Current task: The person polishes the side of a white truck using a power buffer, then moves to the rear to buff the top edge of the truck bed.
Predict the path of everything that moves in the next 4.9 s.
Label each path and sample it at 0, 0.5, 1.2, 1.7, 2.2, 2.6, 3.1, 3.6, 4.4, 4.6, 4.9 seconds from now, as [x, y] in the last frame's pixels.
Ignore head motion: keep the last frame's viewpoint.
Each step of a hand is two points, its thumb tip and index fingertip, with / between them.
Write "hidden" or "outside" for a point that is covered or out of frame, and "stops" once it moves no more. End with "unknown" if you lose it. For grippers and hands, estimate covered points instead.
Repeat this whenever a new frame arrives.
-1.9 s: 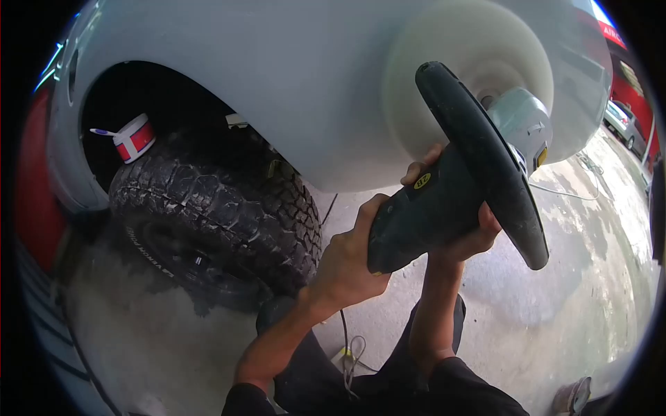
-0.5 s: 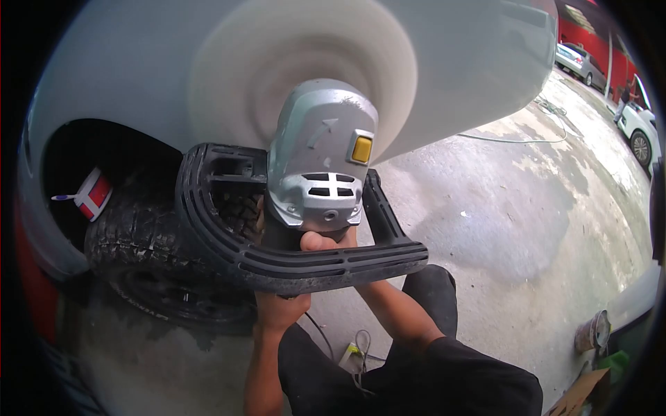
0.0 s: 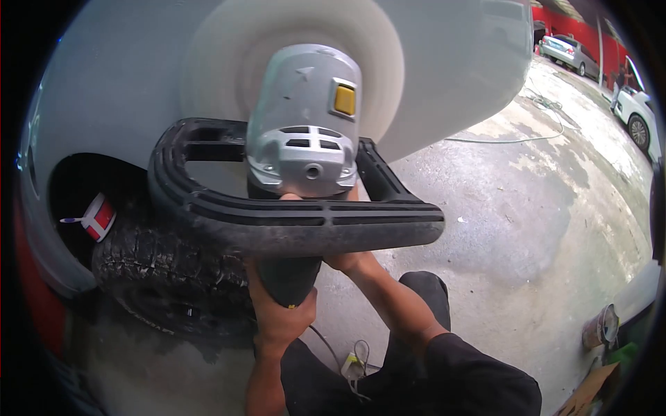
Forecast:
gray and black power buffer with white pad: [302, 166] [378, 129] [330, 50] [382, 171] [195, 235] [293, 230] [310, 213] [148, 242] [242, 169] [189, 209] [211, 187]
left hand: [306, 285]/[252, 248] [339, 254]/[303, 191] [300, 226]/[258, 157] [335, 264]/[308, 215] [258, 298]/[229, 282] [294, 291]/[285, 275] [300, 302]/[261, 271] [231, 334]/[186, 326] [281, 305]/[223, 261] [259, 312]/[213, 293] [273, 302]/[222, 275]
right hand: [290, 219]/[292, 193] [382, 166]/[346, 146] [305, 82]/[297, 60] [391, 204]/[350, 176] [172, 283]/[187, 225] [262, 272]/[267, 236] [306, 255]/[301, 246] [143, 293]/[142, 271] [229, 229]/[231, 201] [179, 268]/[192, 220] [216, 254]/[218, 218]

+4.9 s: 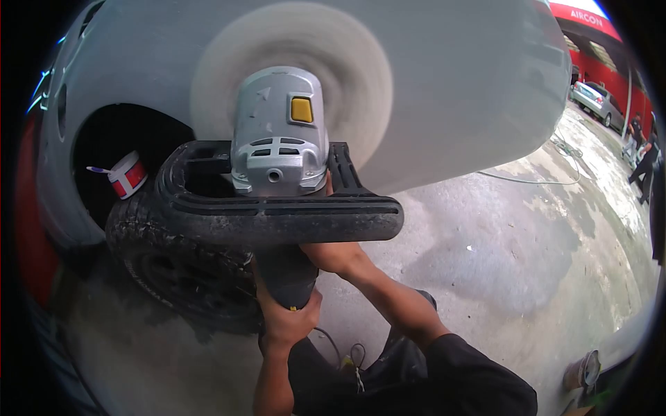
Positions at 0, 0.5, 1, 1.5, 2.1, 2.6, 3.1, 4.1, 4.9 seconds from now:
gray and black power buffer with white pad: [281, 172] [380, 143] [246, 183] [436, 137] [208, 183] [203, 181] [308, 163] [364, 91] [304, 112]
left hand: [313, 290]/[270, 256] [353, 267]/[320, 211] [292, 277]/[255, 256] [388, 257]/[360, 196] [261, 291]/[213, 260] [254, 287]/[214, 253] [303, 281]/[266, 233] [341, 247]/[306, 192] [314, 246]/[268, 214]
right hand: [277, 234]/[285, 201] [372, 181]/[362, 160] [234, 216]/[252, 171] [455, 169]/[395, 134] [186, 231]/[201, 195] [184, 226]/[194, 201] [305, 199]/[305, 175] [344, 130]/[342, 109] [292, 161]/[308, 128]

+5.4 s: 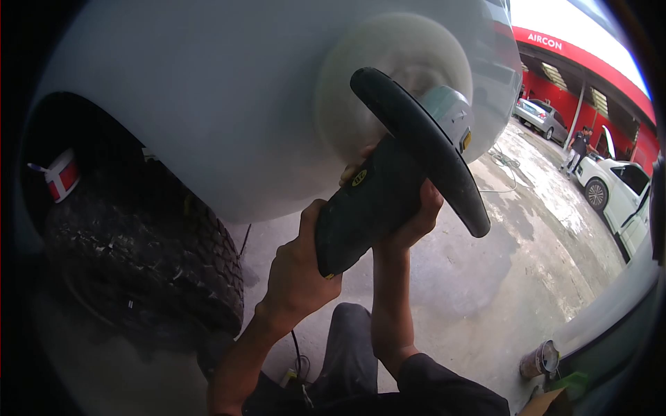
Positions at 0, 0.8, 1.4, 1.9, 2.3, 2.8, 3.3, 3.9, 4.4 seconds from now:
gray and black power buffer with white pad: [414, 151] [316, 224] [299, 191] [383, 87] [444, 109] [466, 116] [465, 110] [448, 100] [440, 100]
left hand: [336, 259]/[322, 201] [262, 304]/[232, 264] [282, 288]/[239, 241] [341, 248]/[296, 176] [387, 237]/[377, 172] [407, 232]/[405, 168] [404, 228]/[402, 161] [385, 229]/[379, 161] [379, 234]/[372, 164]
right hand: [438, 183]/[382, 135] [326, 261]/[312, 240] [273, 225]/[294, 199] [380, 103]/[375, 91] [442, 121]/[430, 107] [466, 128]/[455, 116] [467, 121]/[448, 106] [448, 110]/[435, 100] [434, 111]/[425, 101]

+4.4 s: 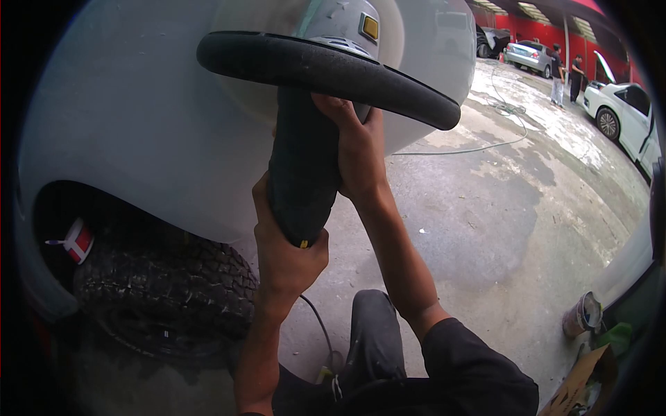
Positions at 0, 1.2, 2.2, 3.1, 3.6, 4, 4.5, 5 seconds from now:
gray and black power buffer with white pad: [325, 75] [280, 130] [259, 211] [159, 76] [342, 59] [270, 44] [311, 32] [457, 125]
left hand: [321, 227]/[278, 166] [288, 252]/[240, 207] [252, 308]/[218, 273] [222, 222]/[171, 177] [309, 214]/[277, 147] [268, 202]/[223, 137] [295, 156]/[259, 89] [383, 206]/[385, 156]
right hand: [302, 94]/[317, 82] [268, 161]/[269, 149] [258, 257]/[258, 247] [111, 86]/[147, 67] [388, 55]/[331, 60] [270, 24]/[271, 34] outside [488, 128]/[449, 112]

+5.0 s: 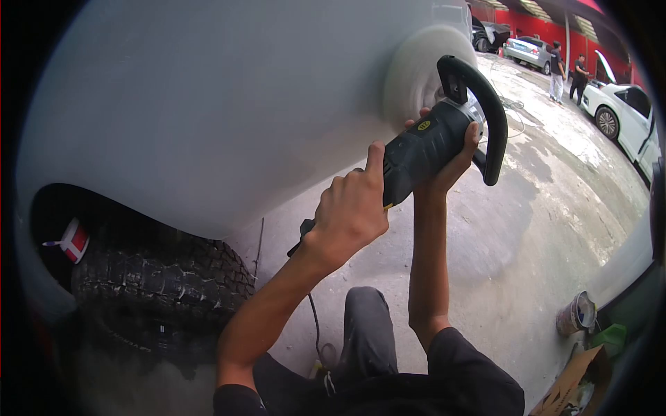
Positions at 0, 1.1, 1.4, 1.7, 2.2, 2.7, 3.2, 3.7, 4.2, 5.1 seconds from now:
gray and black power buffer with white pad: [447, 123] [173, 255] [148, 276] [120, 288] [100, 299] [87, 287] [71, 315] [74, 307] [91, 302] [94, 288]
left hand: [370, 205]/[372, 153] [213, 335]/[170, 312] [198, 346]/[160, 328] [158, 356]/[134, 339] [120, 353]/[105, 343] [99, 338]/[89, 331] [78, 338]/[71, 329] [79, 337]/[74, 325] [91, 333]/[85, 319] [87, 333]/[84, 311]
right hand: [480, 127]/[440, 108] [184, 279]/[185, 255] [147, 305]/[148, 278] [108, 315]/[115, 296] [80, 335]/[91, 322] [53, 316]/[70, 307] [53, 327]/[65, 315] [49, 315]/[65, 303] [64, 299]/[84, 287] [57, 279]/[82, 272]

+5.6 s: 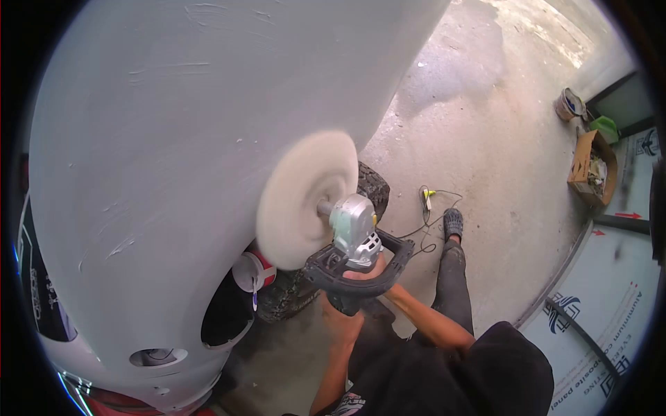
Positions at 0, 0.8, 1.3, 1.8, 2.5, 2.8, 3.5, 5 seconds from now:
gray and black power buffer with white pad: [349, 239] [379, 194] [319, 268] [345, 239] [355, 232] [335, 263] [329, 267] [355, 190]
left hand: [355, 300]/[327, 288] [373, 273]/[345, 247] [313, 329]/[289, 314] [339, 318]/[313, 305] [355, 325]/[324, 307] [334, 342]/[312, 332] [341, 344]/[321, 333] [357, 290]/[337, 272]
right hand: [342, 275]/[346, 248] [375, 228]/[377, 209] [310, 300]/[314, 275] [329, 273]/[326, 254] [360, 262]/[345, 249] [332, 300]/[328, 281] [324, 305]/[333, 281] [351, 228]/[369, 202]

